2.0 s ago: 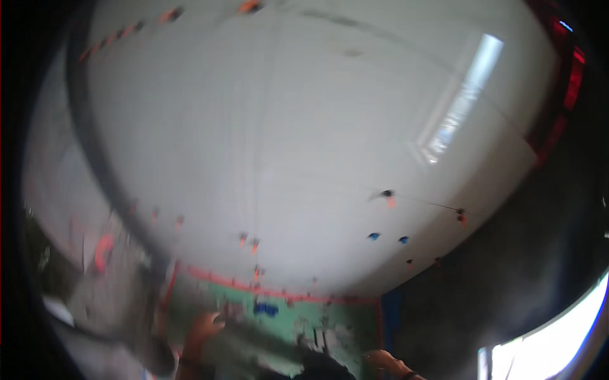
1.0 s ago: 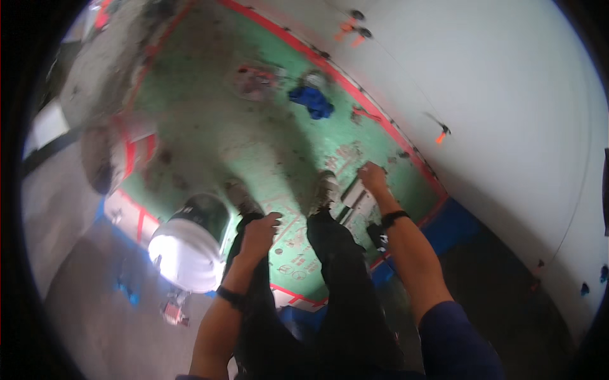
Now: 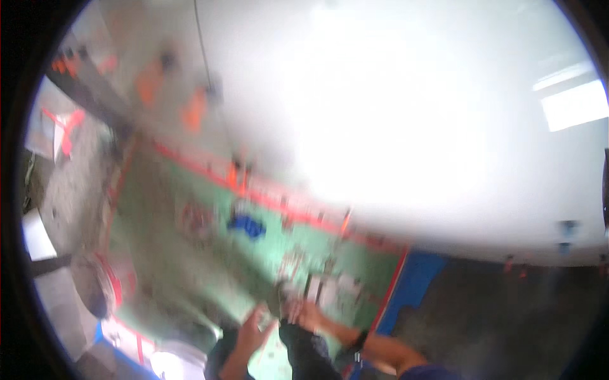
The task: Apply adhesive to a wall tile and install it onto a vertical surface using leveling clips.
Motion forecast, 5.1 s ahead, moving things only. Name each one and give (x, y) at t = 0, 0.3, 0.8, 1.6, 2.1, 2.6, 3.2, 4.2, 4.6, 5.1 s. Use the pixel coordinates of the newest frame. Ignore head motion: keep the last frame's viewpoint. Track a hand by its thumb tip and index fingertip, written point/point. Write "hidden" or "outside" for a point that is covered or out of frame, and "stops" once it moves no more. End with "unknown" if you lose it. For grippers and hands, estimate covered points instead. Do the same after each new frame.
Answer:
small dark joint scraper: (390, 248) (565, 230) hidden hidden hidden hidden hidden hidden hidden hidden
left hand: (299, 316)/(288, 299) (317, 337)/(310, 321) unknown
right hand: (320, 304)/(316, 298) (345, 359)/(340, 346) unknown

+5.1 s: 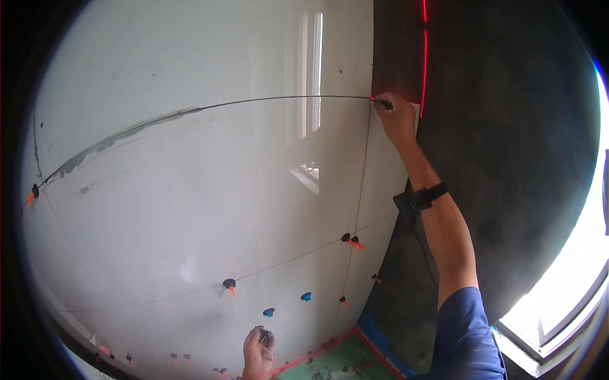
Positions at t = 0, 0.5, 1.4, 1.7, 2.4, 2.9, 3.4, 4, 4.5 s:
small dark joint scraper: (383, 103) (375, 99) (253, 100) (215, 107) (115, 139) (68, 164) (63, 168) (50, 176) (49, 177)
left hand: (256, 331)/(259, 330) (266, 330)/(270, 330) (223, 325)/(234, 323) (200, 301)/(216, 297) (135, 281)/(145, 275) (104, 270)/(109, 264) (89, 262)/(96, 254) stops
right hand: (378, 104)/(377, 99) (372, 101)/(371, 94) (251, 104)/(253, 99) (207, 113)/(211, 106) (113, 142)/(116, 135) (67, 167)/(69, 160) (62, 170)/(64, 163) (51, 179)/(49, 176) (50, 176)/(48, 174)

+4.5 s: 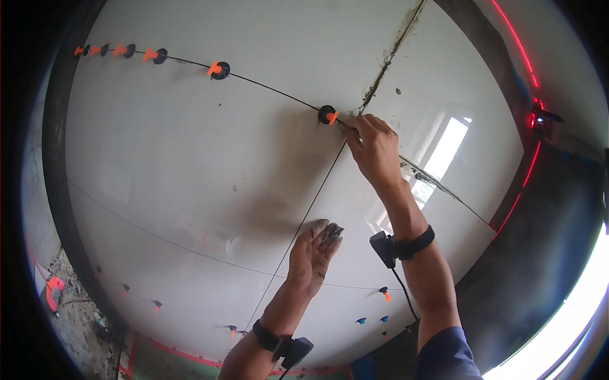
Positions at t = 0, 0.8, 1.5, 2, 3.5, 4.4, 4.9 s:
small dark joint scraper: (346, 124) (412, 138) (423, 3) (411, 22) (316, 253) outside outside
left hand: (311, 227)/(327, 225) (326, 231)/(340, 230) (299, 235)/(319, 232) (301, 229)/(321, 227) (294, 248)/(314, 245) outside outside
right hand: (353, 129)/(351, 122) (417, 143)/(416, 138) (429, 3)/(428, 4) (413, 15)/(417, 17) (323, 262)/(322, 254) outside outside

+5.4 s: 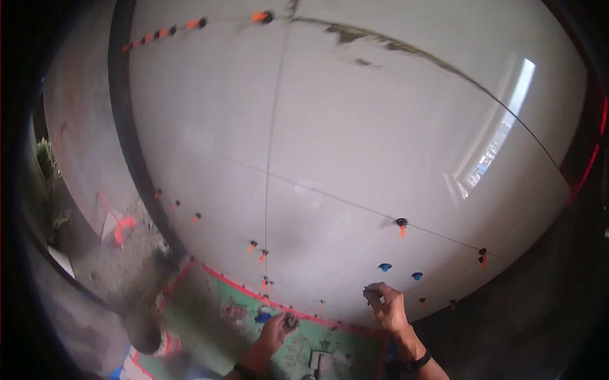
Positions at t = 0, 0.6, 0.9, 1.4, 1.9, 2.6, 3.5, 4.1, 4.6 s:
small dark joint scraper: (370, 293) (313, 333) (290, 312) hidden hidden hidden hidden hidden hidden
blue cloth: (264, 317) (264, 317) (264, 317) (266, 311) (255, 314) (289, 326) (335, 271) (561, 155) (493, 96)
left hand: (281, 314)/(288, 316) (218, 334)/(224, 333) (129, 323)/(131, 316) (180, 353)/(178, 352) (213, 337)/(209, 329) (256, 290)/(257, 294) (341, 277)/(344, 266) (307, 229)/(307, 221) (301, 201)/(299, 191)
right hand: (366, 297)/(366, 292) (309, 336)/(309, 335) (285, 314)/(286, 314) (271, 323)/(272, 317) (271, 319)/(270, 315) (295, 312)/(287, 308) (355, 278)/(341, 267) (570, 154)/(576, 150) (477, 105)/(501, 84)

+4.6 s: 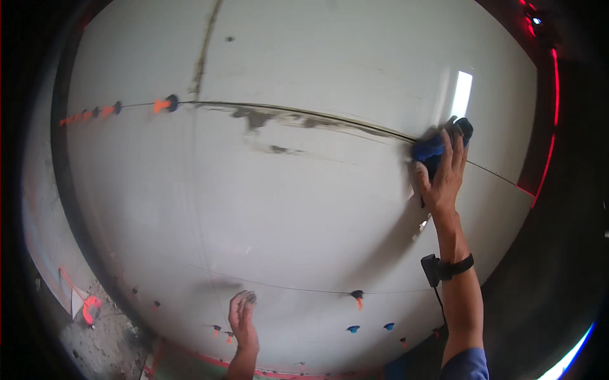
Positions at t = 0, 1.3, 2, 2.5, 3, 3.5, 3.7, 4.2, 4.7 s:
blue cloth: (436, 147) (207, 305) outside outside (212, 147) (217, 292) (234, 200) (207, 137) (198, 139)
left hand: (248, 304)/(245, 293) (181, 303)/(202, 294) (203, 294)/(222, 289) (202, 282)/(225, 277) (205, 273)/(227, 267) (193, 297)/(223, 294) (175, 296)/(202, 290) (186, 333)/(199, 331) (193, 332)/(205, 332)
right hand: (419, 162)/(444, 131) (210, 302)/(209, 272) outside outside (224, 160)/(200, 142) (223, 307)/(223, 286) (255, 208)/(242, 193) (216, 154)/(194, 134) (210, 153)/(192, 143)

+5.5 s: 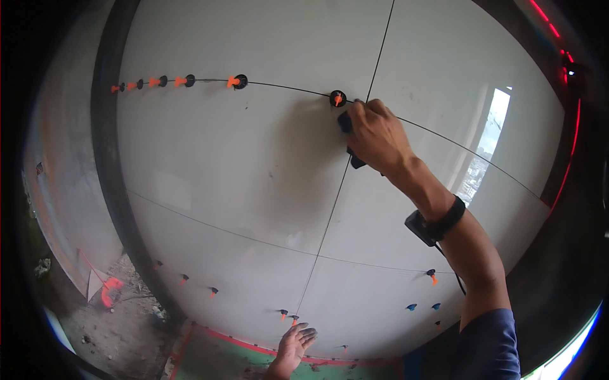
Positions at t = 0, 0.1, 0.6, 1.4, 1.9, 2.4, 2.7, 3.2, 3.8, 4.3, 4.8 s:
blue cloth: (348, 131) (363, 133) (310, 330) (312, 335) (343, 276) (363, 179) (352, 199) (327, 289) (395, 189) (412, 192) (532, 199)
left hand: (296, 327)/(305, 326) (298, 327)/(307, 326) (305, 324)/(311, 319) (294, 326)/(293, 319) (341, 310)/(327, 292) (366, 205)/(355, 189) (349, 227)/(341, 214) (328, 313)/(322, 299) (392, 228)/(387, 206) (362, 290)/(355, 277) (419, 295)/(416, 287)
right hand: (360, 132)/(358, 119) (374, 135)/(373, 122) (321, 338)/(328, 321) (353, 333)/(346, 328) (362, 218)/(369, 210) (371, 100)/(381, 100) (371, 118)/(380, 117) (343, 236)/(347, 236) (371, 103)/(373, 98) (446, 137)/(444, 132) (535, 202)/(535, 195)

